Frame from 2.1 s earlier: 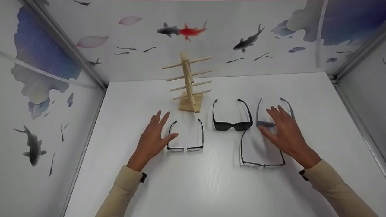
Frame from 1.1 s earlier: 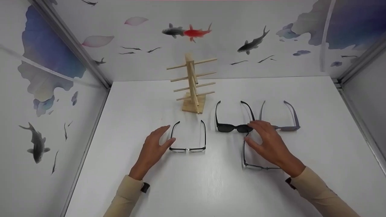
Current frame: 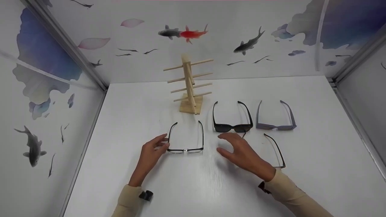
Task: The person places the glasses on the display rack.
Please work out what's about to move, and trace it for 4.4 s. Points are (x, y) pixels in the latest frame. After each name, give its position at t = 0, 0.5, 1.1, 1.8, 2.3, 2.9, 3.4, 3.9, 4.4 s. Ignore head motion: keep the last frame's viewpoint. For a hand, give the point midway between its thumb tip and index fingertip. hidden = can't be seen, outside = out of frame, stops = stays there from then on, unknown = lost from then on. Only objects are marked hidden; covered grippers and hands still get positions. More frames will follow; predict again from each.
black half-rim eyeglasses: (185, 150) (185, 150) (185, 150) (185, 150) (188, 151) (190, 148) (193, 143) (197, 137) (198, 131)
left hand: (172, 139) (173, 140) (174, 140) (173, 140) (173, 141) (175, 138) (176, 132) (179, 125) (181, 120)
right hand: (220, 143) (211, 145) (206, 145) (204, 142) (206, 142) (210, 139) (214, 134) (217, 126) (218, 121)

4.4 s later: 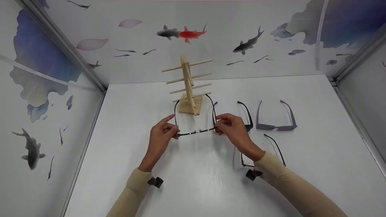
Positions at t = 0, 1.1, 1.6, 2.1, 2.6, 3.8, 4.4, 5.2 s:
black half-rim eyeglasses: (197, 132) (195, 118) (195, 114) stops
left hand: (180, 121) (179, 110) (179, 106) (179, 106) (179, 106) (176, 113) (183, 123) (200, 134)
right hand: (218, 121) (214, 108) (213, 104) (213, 103) (212, 104) (221, 106) (233, 112) (254, 123)

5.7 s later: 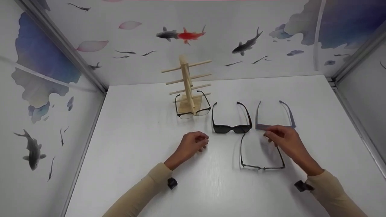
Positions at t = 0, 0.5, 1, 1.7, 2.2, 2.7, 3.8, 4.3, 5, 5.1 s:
thin full-rim eyeglasses: (262, 168) (262, 168) (262, 168) (262, 168) (261, 168) (263, 169) (268, 168) (261, 159) (247, 148) (245, 147)
left hand: (211, 140) (222, 145) (234, 146) (241, 146) (244, 149) (246, 149) (250, 149) (243, 141) (229, 132) (227, 131)
right hand: (267, 133) (279, 140) (281, 147) (280, 154) (280, 156) (282, 158) (289, 155) (284, 147) (269, 137) (267, 135)

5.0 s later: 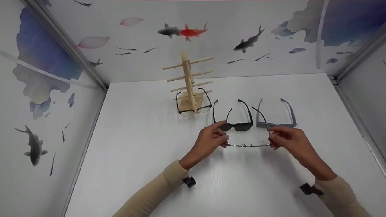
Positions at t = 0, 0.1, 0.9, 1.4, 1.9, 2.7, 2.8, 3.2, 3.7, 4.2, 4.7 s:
thin full-rim eyeglasses: (248, 146) (246, 144) (232, 137) (224, 134) (216, 130) (204, 121) (202, 120) (199, 115) (196, 110) (195, 106) (194, 103)
left hand: (230, 129) (228, 128) (214, 122) (205, 120) (197, 118) (185, 111) (184, 110) (180, 106) (178, 102) (178, 98) (177, 96)
right hand: (270, 134) (268, 133) (254, 125) (245, 121) (237, 117) (224, 107) (222, 106) (218, 102) (216, 98) (214, 94) (212, 91)

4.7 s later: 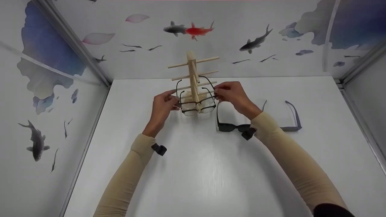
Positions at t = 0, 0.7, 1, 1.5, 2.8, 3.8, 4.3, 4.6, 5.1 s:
left hand: (181, 95) (181, 94) (182, 94) (178, 97) (205, 122) (218, 121) (219, 120) stops
right hand: (217, 91) (217, 90) (217, 90) (224, 92) (259, 116) (260, 125) (258, 123) stops

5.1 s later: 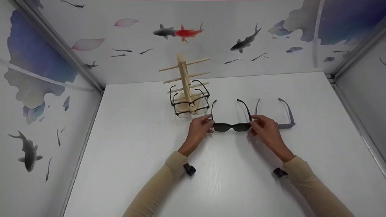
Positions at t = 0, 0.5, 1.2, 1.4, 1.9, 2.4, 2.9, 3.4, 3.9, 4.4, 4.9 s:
black sunglasses: (232, 127) (235, 125) (240, 120) (240, 119) (239, 119) (237, 119) (232, 119) (224, 118) (214, 116) (202, 112) (198, 107)
left hand: (216, 119) (218, 116) (221, 112) (221, 111) (220, 110) (216, 109) (209, 109) (200, 109) (189, 110) (179, 107) (175, 102)
right hand: (252, 121) (256, 120) (262, 114) (263, 113) (264, 112) (263, 111) (257, 110) (249, 108) (238, 105) (227, 100) (221, 95)

